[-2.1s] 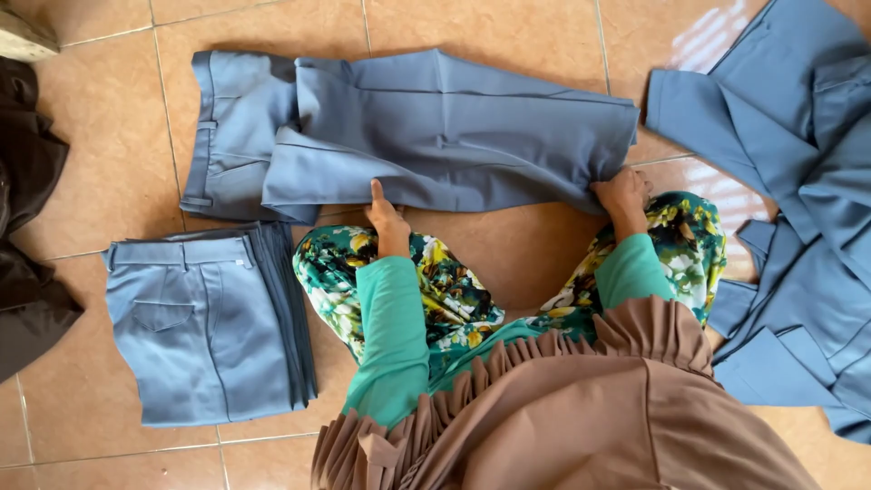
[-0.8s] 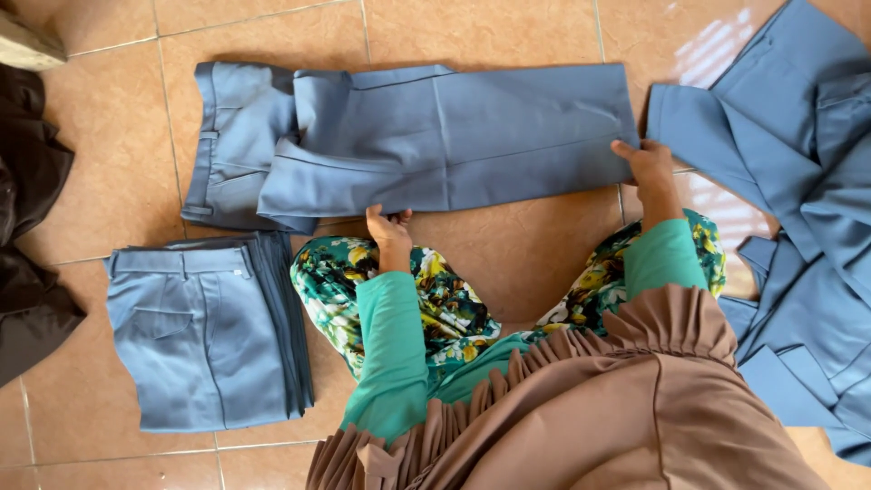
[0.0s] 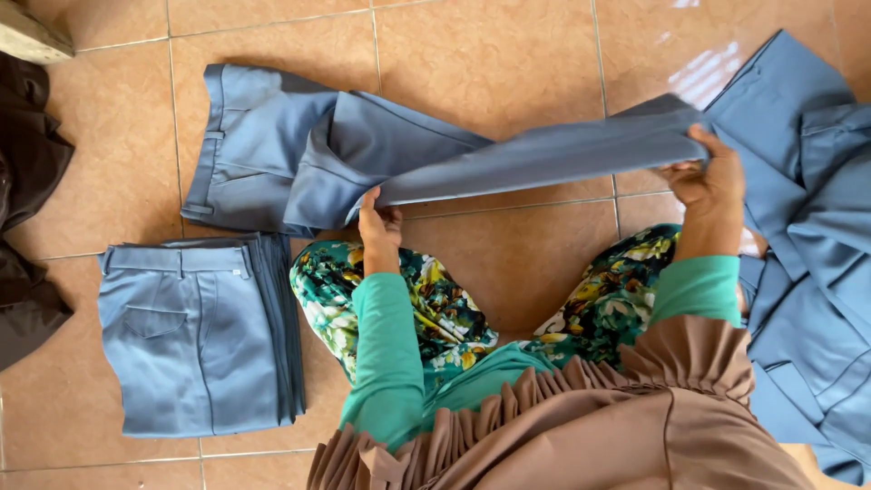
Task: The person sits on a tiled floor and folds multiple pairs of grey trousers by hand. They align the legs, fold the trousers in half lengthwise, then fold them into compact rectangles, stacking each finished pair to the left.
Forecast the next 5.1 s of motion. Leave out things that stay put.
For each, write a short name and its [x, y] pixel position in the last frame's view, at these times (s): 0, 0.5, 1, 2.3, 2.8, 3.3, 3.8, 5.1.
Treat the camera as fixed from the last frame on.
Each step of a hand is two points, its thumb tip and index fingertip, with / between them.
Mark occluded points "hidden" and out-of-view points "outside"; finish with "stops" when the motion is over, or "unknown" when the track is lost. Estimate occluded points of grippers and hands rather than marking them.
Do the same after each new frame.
grey-blue trousers: [408, 161] [418, 110] [409, 162] [426, 159] [424, 158] [426, 154] [425, 155] [475, 152]
left hand: [375, 189]/[379, 193] [299, 159]/[316, 174] [379, 184]/[372, 215] [450, 103]/[442, 81] [466, 138]/[452, 114] [476, 164]/[468, 138] [495, 155]/[490, 128] [578, 168]/[582, 162]
right hand: [689, 129]/[699, 140] [640, 122]/[649, 113] [629, 188]/[646, 176] [601, 126]/[613, 104] [596, 148]/[615, 127] [569, 146]/[572, 122] [561, 155]/[565, 131] [662, 90]/[697, 56]

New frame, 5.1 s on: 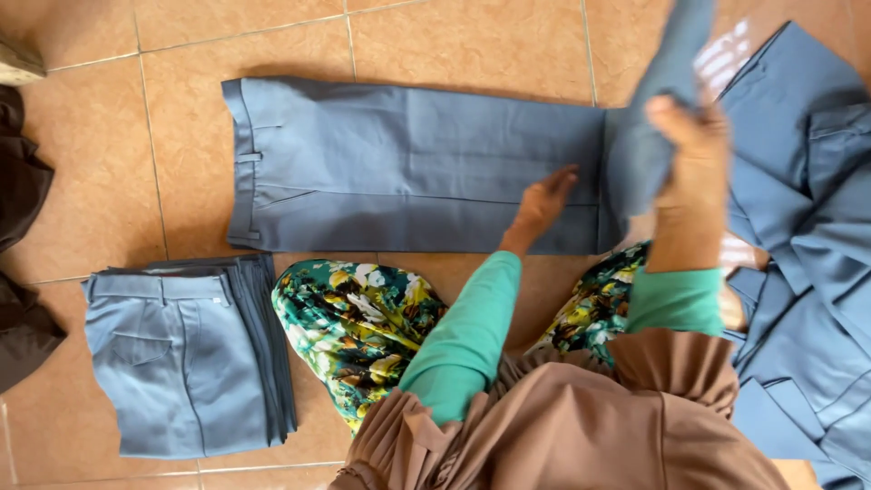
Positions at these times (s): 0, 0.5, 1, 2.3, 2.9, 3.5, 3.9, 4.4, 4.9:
grey-blue trousers: [456, 166] [415, 165] [412, 170] [412, 169] [420, 165] [496, 164] [484, 166] [467, 168] [461, 168]
left hand: [568, 176]/[572, 168] [431, 186]/[412, 176] [502, 206]/[502, 178] [451, 135]/[433, 109] [445, 201]/[433, 175] [527, 222]/[512, 196] [444, 180]/[465, 177] [398, 214]/[384, 207] [462, 210]/[455, 181]
right hand: [646, 110]/[687, 69] [491, 183]/[498, 167] [499, 191]/[506, 167] [566, 133]/[588, 106] [577, 185]/[601, 166] [650, 153]/[653, 122] [459, 170]/[470, 135] [508, 204]/[519, 176] [489, 197]/[486, 169]

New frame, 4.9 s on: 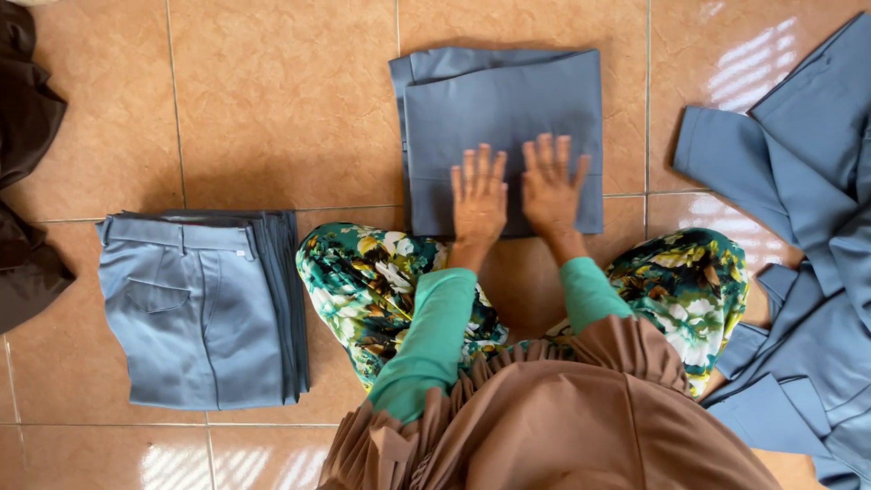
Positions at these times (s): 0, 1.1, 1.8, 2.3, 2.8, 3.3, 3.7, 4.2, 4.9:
grey-blue trousers: [501, 140] [502, 143] [503, 145] [507, 151] [437, 182] [493, 147] [506, 144] [511, 148] [523, 149]
left hand: [496, 185]/[494, 153] [477, 128]/[468, 96] [437, 177]/[397, 158] [459, 186]/[425, 188] [449, 141]/[403, 132] [518, 212]/[511, 182] [446, 166]/[417, 144] [500, 144]/[496, 111] [459, 136]/[423, 139]
right hand: [526, 173]/[527, 143] [517, 121]/[527, 92] [532, 175]/[542, 145] [519, 257]/[532, 192] [507, 235]/[524, 208] [557, 196]/[567, 181] [581, 192]/[598, 169] [534, 144]/[554, 109] [573, 148]/[610, 124]

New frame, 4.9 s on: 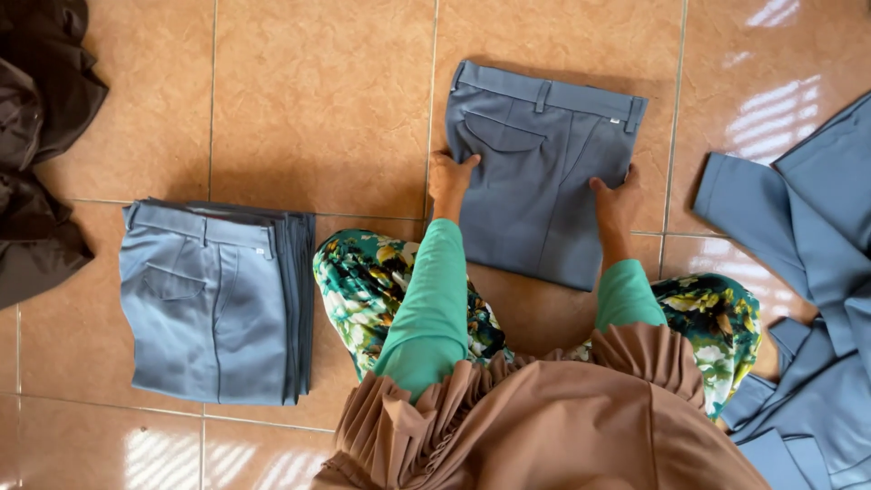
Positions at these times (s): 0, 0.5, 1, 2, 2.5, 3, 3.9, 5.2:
grey-blue trousers: [540, 174] [538, 165] [263, 214] [216, 293] [197, 302] stops
left hand: [479, 156]/[444, 155] [474, 140]/[452, 140] [169, 220]/[147, 217] [130, 280]/[88, 277] [191, 237]/[171, 228] [240, 193]/[213, 178] [500, 180]/[483, 156] [850, 250]/[805, 230]
right hand: [590, 178]/[629, 160] [582, 159]/[600, 148] [301, 243]/[317, 203] [252, 258]/[248, 221] [235, 254]/[218, 224] [277, 212]/[272, 175] [529, 180]/[551, 154] [842, 321]/outside

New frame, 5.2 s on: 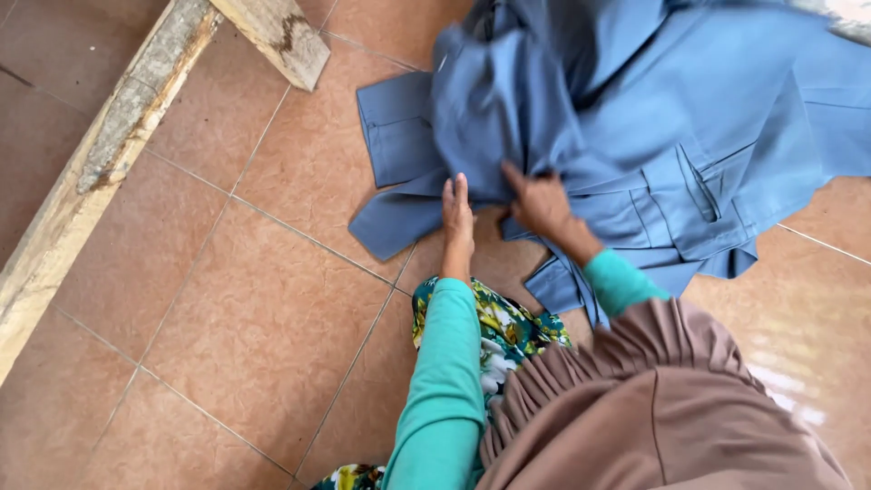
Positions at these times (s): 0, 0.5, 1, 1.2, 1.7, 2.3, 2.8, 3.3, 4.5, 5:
grey-blue trousers: [599, 95] [578, 168] [556, 180] [515, 177] [505, 195] [449, 172] [437, 221] [335, 313] [263, 411] [231, 406]
left hand: [462, 178]/[452, 180] [410, 201]/[392, 189] [405, 174]/[404, 183] [333, 225]/[340, 225] [330, 230]/[330, 246] [266, 218]/[271, 206] [281, 368]/[304, 361] outside outside/[275, 486] [206, 456]/[213, 453]
right hand: [519, 201]/[504, 160] [498, 114]/[481, 114] [483, 112]/[467, 111] [386, 192]/[374, 172] [397, 267]/[394, 265] [447, 184]/[438, 186] [406, 264]/[409, 262] [300, 417]/[296, 416] [354, 374]/[348, 375] [339, 318]/[318, 322]

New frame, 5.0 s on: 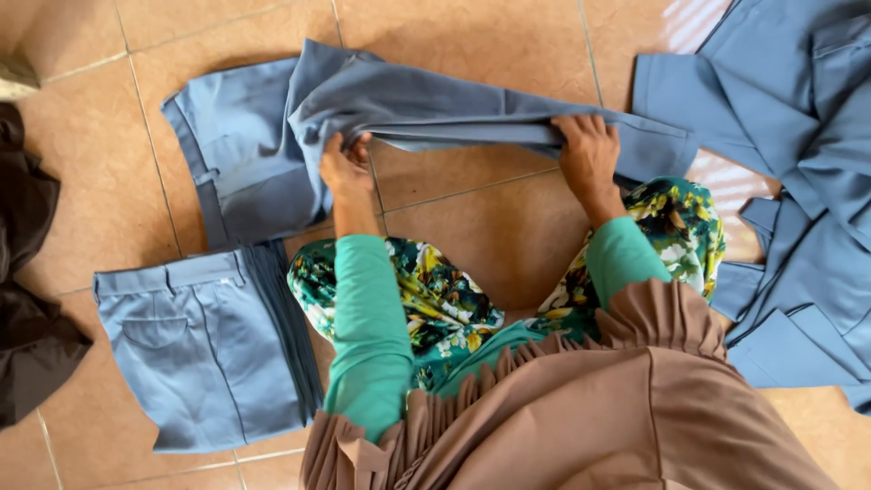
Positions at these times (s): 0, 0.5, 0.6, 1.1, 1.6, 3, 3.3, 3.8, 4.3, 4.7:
grey-blue trousers: [408, 116] [419, 107] [405, 129] [392, 133] [395, 127] [382, 154] [384, 134] [407, 119] [399, 128] [394, 128]
left hand: [338, 135]/[343, 138] [227, 138]/[229, 151] [232, 171]/[238, 192] [407, 193]/[409, 173] [387, 176]/[387, 170] [361, 227]/[363, 226] [381, 205]/[381, 193] [367, 187]/[364, 183] [360, 204]/[366, 205] [385, 118]/[371, 98]
right hand: [569, 136]/[556, 122] [568, 141]/[552, 133] [553, 180]/[539, 171] [577, 141]/[599, 123] [567, 82]/[580, 77] [555, 185]/[575, 161] [570, 138]/[587, 115] [596, 102]/[606, 100] [585, 117]/[597, 113] [582, 110]/[604, 108]

